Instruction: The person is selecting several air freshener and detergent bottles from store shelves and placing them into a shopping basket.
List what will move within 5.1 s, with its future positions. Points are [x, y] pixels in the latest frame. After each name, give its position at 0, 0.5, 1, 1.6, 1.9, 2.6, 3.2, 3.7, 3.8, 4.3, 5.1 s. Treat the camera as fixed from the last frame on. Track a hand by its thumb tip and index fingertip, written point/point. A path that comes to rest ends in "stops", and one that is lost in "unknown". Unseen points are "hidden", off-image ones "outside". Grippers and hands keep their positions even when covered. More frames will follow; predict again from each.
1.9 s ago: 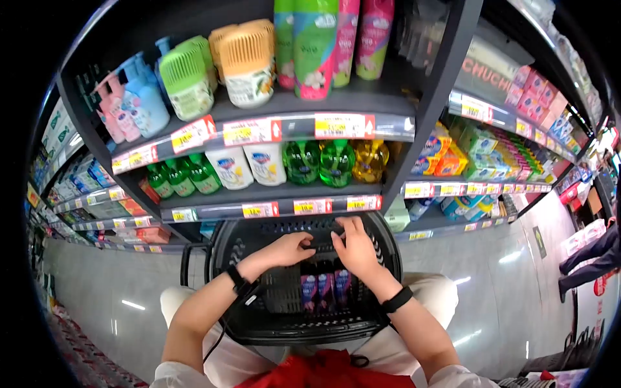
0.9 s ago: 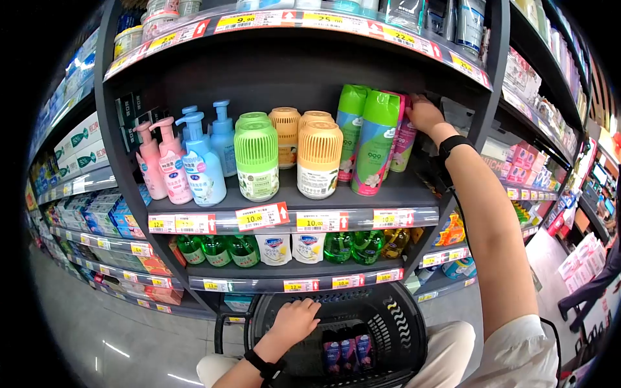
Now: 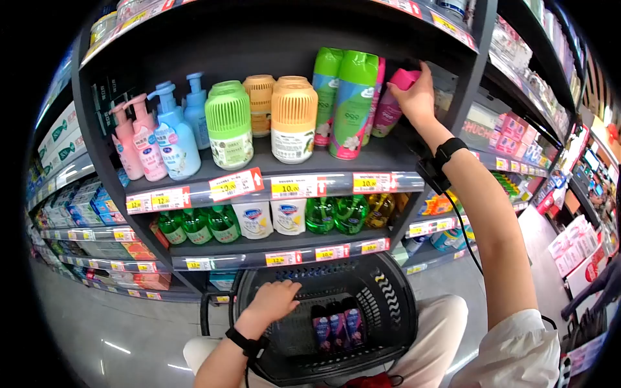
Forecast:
pink air freshener can: [394, 102] [436, 125] [364, 298] [334, 300] [327, 297] [304, 295] [308, 304] [306, 291] [302, 300] [290, 328] [298, 332]
left hand: [293, 300]/[294, 283] [302, 301]/[306, 283] [332, 307]/[331, 282] [340, 316]/[328, 286] [335, 304]/[327, 284] [289, 260]/[294, 257] [277, 257]/[294, 249] [315, 288]/[308, 273] [311, 295]/[302, 283] [294, 323]/[289, 323] [302, 327]/[295, 325]
right hand: [390, 81]/[423, 58] [435, 113]/[483, 69] [358, 282]/[380, 240] [333, 276]/[350, 249] [342, 275]/[341, 270] [315, 330]/[322, 294] [321, 335]/[309, 303] [347, 262]/[346, 240] [376, 238]/[370, 223] [413, 218]/[402, 214] unknown

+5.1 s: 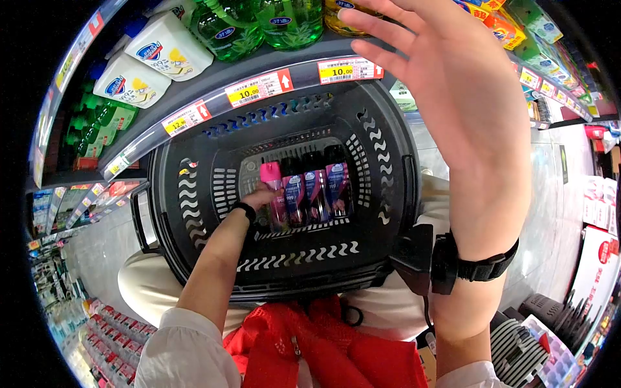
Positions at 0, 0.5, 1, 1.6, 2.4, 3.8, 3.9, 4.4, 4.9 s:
left hand: [280, 189]/[274, 185] [276, 198]/[263, 194] [278, 119]/[293, 80] unknown

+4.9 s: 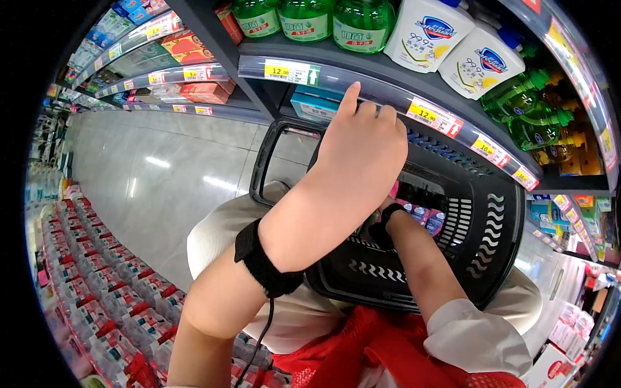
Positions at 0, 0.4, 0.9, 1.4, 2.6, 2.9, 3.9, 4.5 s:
left hand: [389, 151]/[384, 127] [387, 160]/[385, 136] [384, 162]/[382, 138] [383, 162]/[384, 140] [448, 183]/[459, 162] [448, 203]/[461, 186] [448, 204]/[462, 187] [435, 186]/[449, 168]
right hand: [351, 184]/[364, 173] [347, 186]/[359, 171] [343, 185]/[349, 167] [345, 198]/[347, 183] [608, 178]/[600, 171] unknown

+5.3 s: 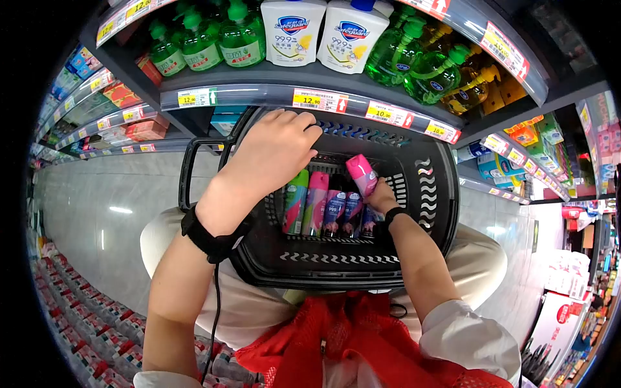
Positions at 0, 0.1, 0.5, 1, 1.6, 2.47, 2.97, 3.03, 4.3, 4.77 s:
pink air freshener can: [367, 181] [372, 184] [376, 186] [360, 166] [358, 168] [361, 170] [386, 185] stops
green air freshener can: outside outside outside outside outside outside outside outside hidden [610, 149]
left hand: [306, 151]/[313, 131] [308, 153]/[316, 133] [314, 156]/[323, 137] [313, 158]/[321, 137] [308, 159]/[318, 139] [312, 161]/[322, 142] [398, 129]/[422, 98] [451, 92]/[478, 63] unknown
right hand: [364, 198]/[378, 179] [367, 199]/[381, 186] [366, 199]/[381, 189] [368, 167]/[366, 153] [363, 168]/[363, 156] [375, 171]/[381, 161] [399, 169]/[405, 158] [401, 169]/[406, 158] unknown

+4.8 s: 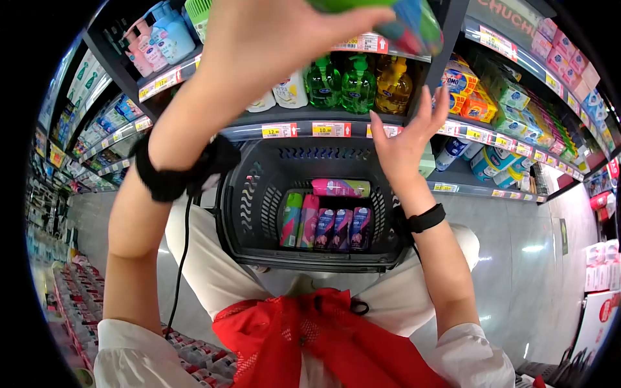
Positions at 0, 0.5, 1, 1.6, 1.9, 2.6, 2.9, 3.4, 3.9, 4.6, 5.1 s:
green air freshener can: [398, 19] [310, 129] [302, 166] [280, 202] [278, 215] [278, 220] [290, 221] [333, 223] [365, 222] [364, 223] [359, 225]
right hand: [372, 113]/[419, 87] [327, 175]/[357, 116] [291, 197]/[318, 160] [331, 147]/[368, 120] [345, 139]/[383, 117] [334, 136]/[374, 106] [337, 127]/[372, 104] [402, 101]/[417, 93] [428, 108]/[442, 101] [429, 110]/[442, 102] [416, 108]/[432, 100]

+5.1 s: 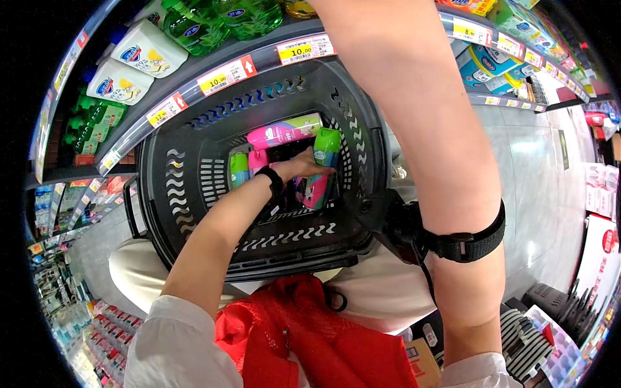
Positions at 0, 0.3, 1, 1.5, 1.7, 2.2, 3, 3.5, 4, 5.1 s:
green air freshener can: [321, 168] [316, 168] [297, 155] [296, 151] [295, 151] [295, 150] [288, 155] stops
left hand: [332, 170]/[327, 153] [322, 176]/[322, 151] [300, 164]/[313, 136] [299, 163]/[307, 135] [298, 162]/[308, 132] [302, 158]/[315, 133] [217, 162]/[210, 112] [141, 189]/[107, 149] [126, 171]/[96, 135] [111, 161]/[96, 140]
right hand: outside outside outside outside outside [240, 10]/outside [252, 56]/outside unknown

